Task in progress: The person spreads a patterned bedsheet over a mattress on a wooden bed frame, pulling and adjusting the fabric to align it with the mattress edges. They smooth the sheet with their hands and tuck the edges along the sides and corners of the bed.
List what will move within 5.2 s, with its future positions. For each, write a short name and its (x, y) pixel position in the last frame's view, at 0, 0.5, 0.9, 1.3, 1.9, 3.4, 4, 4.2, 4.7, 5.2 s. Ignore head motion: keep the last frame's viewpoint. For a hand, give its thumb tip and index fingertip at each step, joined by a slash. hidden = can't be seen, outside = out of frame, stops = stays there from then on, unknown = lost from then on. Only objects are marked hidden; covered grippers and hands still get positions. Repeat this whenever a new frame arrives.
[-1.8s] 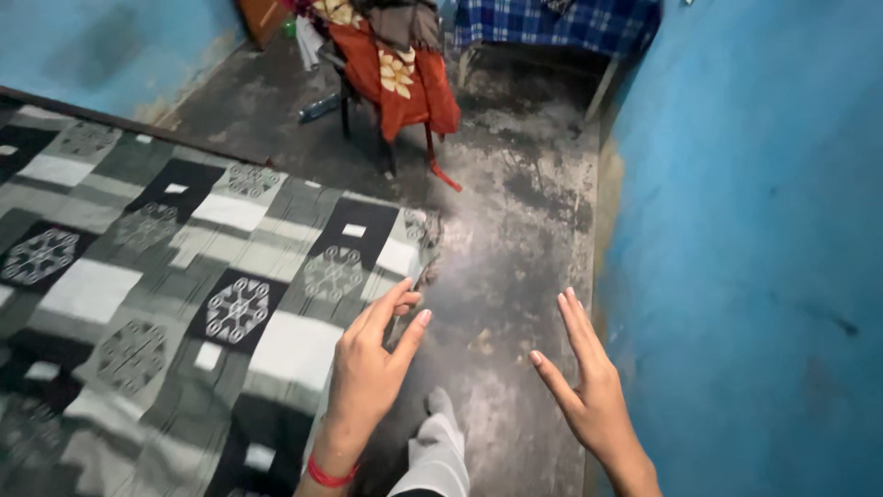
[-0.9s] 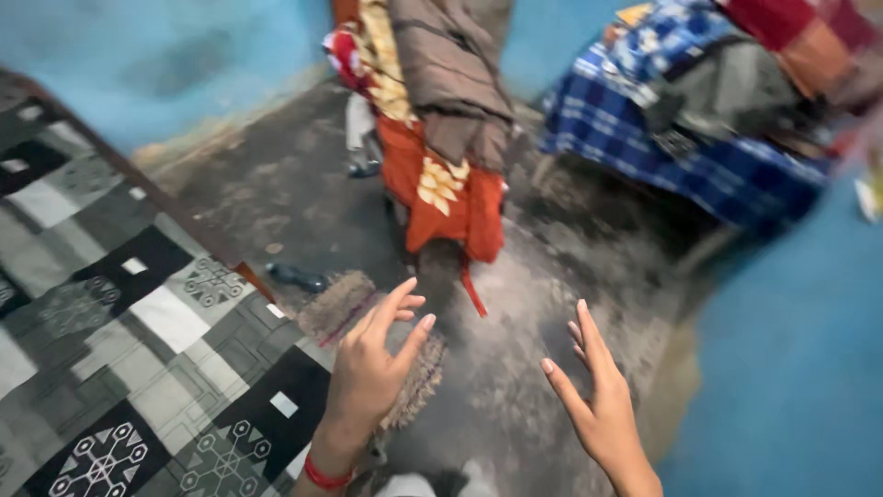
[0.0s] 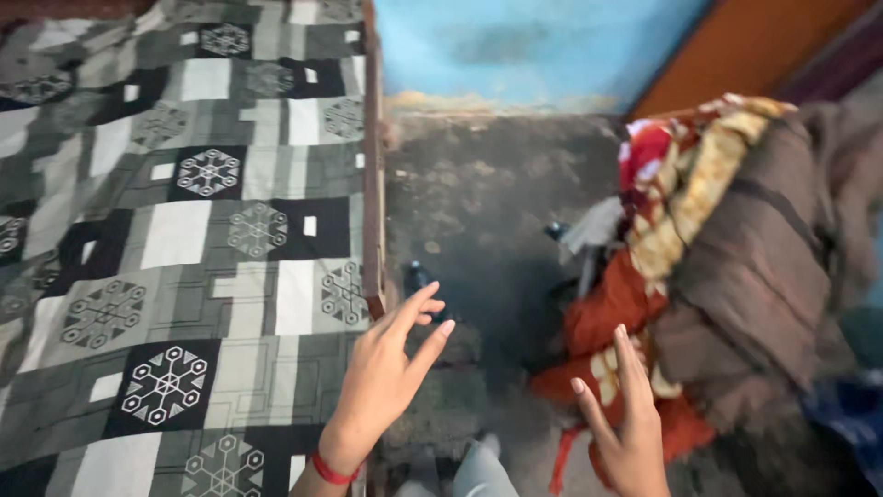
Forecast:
grey, black and white patterned bedsheet: (186, 248) (186, 248) (186, 248) (186, 248) (186, 248) (186, 248) (186, 248) (256, 65) (261, 59) (257, 65)
left hand: (447, 330)/(432, 285) (446, 189)/(420, 159) (419, 161)/(390, 135) (373, 133)/(347, 106) (410, 81)/(389, 51) outside outside (372, 22)/(353, 37) (353, 14)/(349, 37) (330, 15)/(312, 27)
right hand: (577, 386)/(620, 333) (552, 210)/(571, 152) (535, 182)/(551, 129) (489, 154)/(510, 103) (510, 131)/(534, 78) outside outside outside (340, 21)/(327, 14) (340, 28)/(328, 11)

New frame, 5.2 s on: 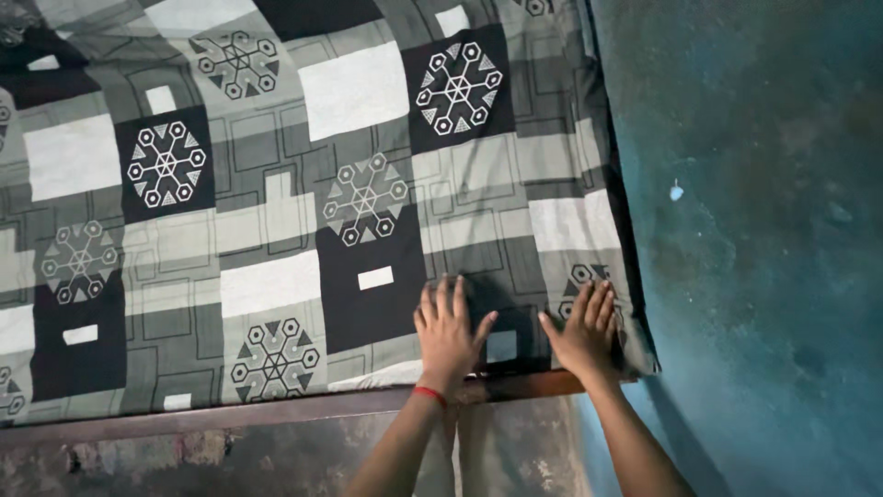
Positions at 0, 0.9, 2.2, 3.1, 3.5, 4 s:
grey, black and white patterned bedsheet: (310, 200) (314, 147) (267, 56) (304, 3) (279, 18) outside
left hand: (494, 317)/(457, 279) (447, 259)/(417, 219) (370, 91)/(365, 58) (349, 60)/(338, 16) (344, 74)/(336, 26) (343, 82)/(338, 30)
right hand: (538, 311)/(587, 277) (500, 138)/(523, 98) (523, 100)/(549, 67) (542, 123)/(572, 95) (516, 77)/(514, 47) (492, 48)/(504, 13)

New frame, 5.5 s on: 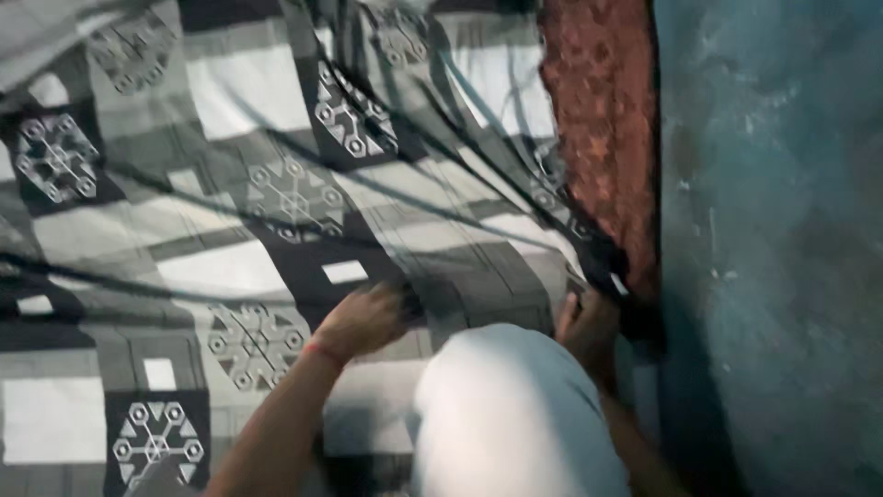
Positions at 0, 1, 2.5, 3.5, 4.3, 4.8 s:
grey, black and white patterned bedsheet: (297, 221) (374, 226) (407, 386) (404, 431) (413, 421) outside
left hand: (401, 334)/(393, 321) (590, 97)/(595, 84) (664, 316)/(659, 264) (663, 374)/(646, 329) (708, 433)/(670, 362) (595, 493)/(642, 484)
right hand: (570, 292)/(590, 282) (573, 310)/(612, 285) outside outside outside outside

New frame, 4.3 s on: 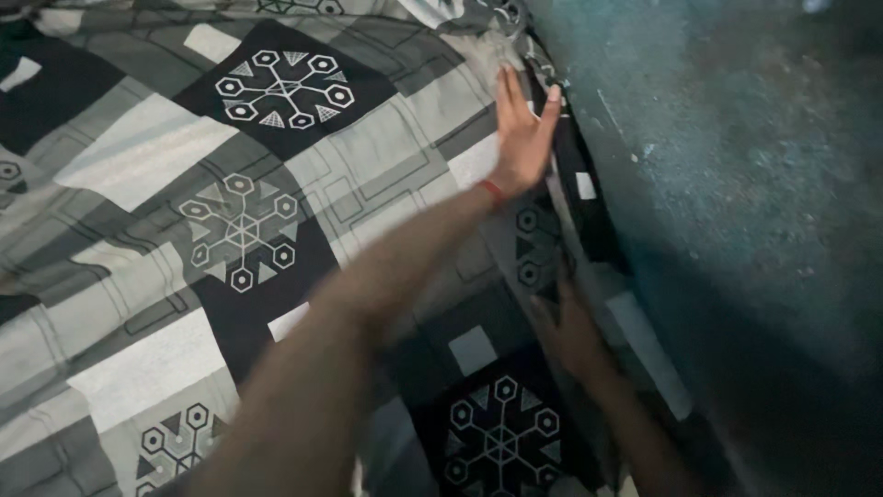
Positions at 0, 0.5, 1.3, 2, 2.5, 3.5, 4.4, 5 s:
grey, black and white patterned bedsheet: (297, 242) (318, 271) (328, 224) (336, 228) (335, 234) (324, 250) (308, 256) (300, 254)
left hand: (557, 92)/(506, 63) (470, 173)/(507, 141) (523, 24)/(520, 7) (509, 105)/(537, 82) (523, 100)/(532, 95) (441, 141)/(448, 135) stops
right hand: (533, 301)/(563, 256) (533, 349)/(528, 288) (586, 253)/(609, 215) (587, 247)/(609, 219) (586, 251)/(612, 218) (540, 226)/(547, 233) (561, 211)/(560, 189) (512, 266)/(534, 176)

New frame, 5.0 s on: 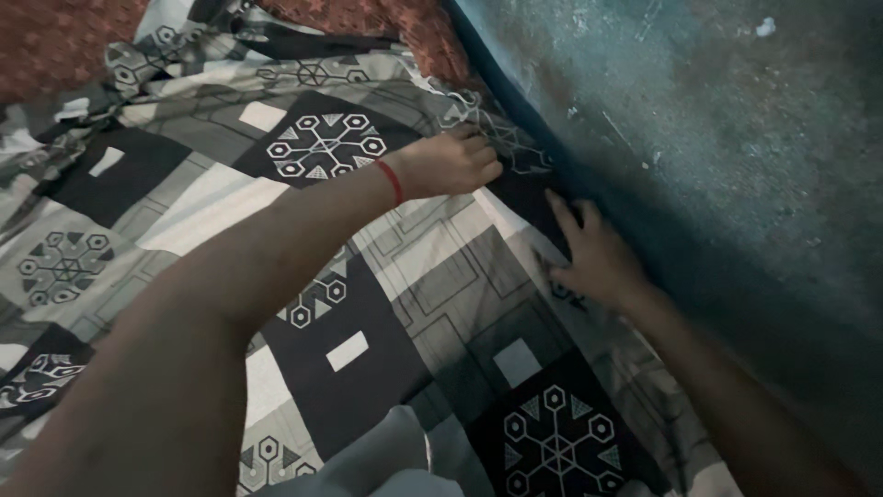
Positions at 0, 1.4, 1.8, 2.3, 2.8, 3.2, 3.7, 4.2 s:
grey, black and white patterned bedsheet: (359, 283) (372, 266) (372, 263) (398, 265) (382, 275) (393, 279) (351, 300) (354, 310)
left hand: (473, 173)/(477, 166) (473, 66)/(474, 9) (459, 140)/(499, 101) (503, 116)/(462, 97) (517, 119)/(482, 98) (532, 158)/(516, 119) (537, 175)/(510, 136) (497, 234)/(506, 175)
right hand: (548, 274)/(557, 192) (545, 278)/(553, 196) (549, 273)/(558, 186) (544, 337)/(538, 291) (626, 382)/(632, 333) (680, 473)/(699, 424) outside/(816, 488) (683, 398)/(697, 343)

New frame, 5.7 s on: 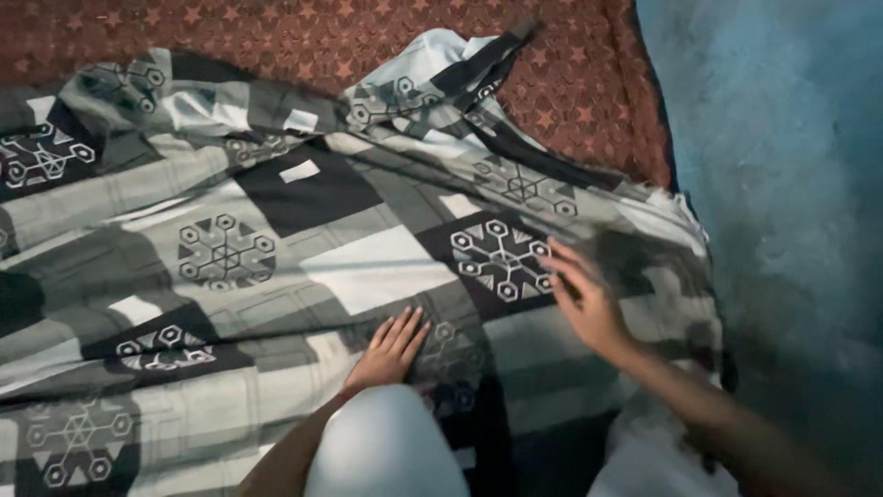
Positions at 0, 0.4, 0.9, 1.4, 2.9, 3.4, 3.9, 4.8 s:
grey, black and white patterned bedsheet: (345, 276) (383, 236) (348, 205) (408, 222) (485, 469) (501, 480) (511, 484) outside
left hand: (429, 380)/(425, 324) (418, 359)/(424, 326) (466, 197)/(486, 192) (452, 154)/(485, 121) (667, 281)/(651, 277) unknown
right hand: (549, 281)/(540, 261) (571, 235)/(571, 202) (561, 244)/(559, 210) (565, 242)/(563, 211) outside outside outside outside

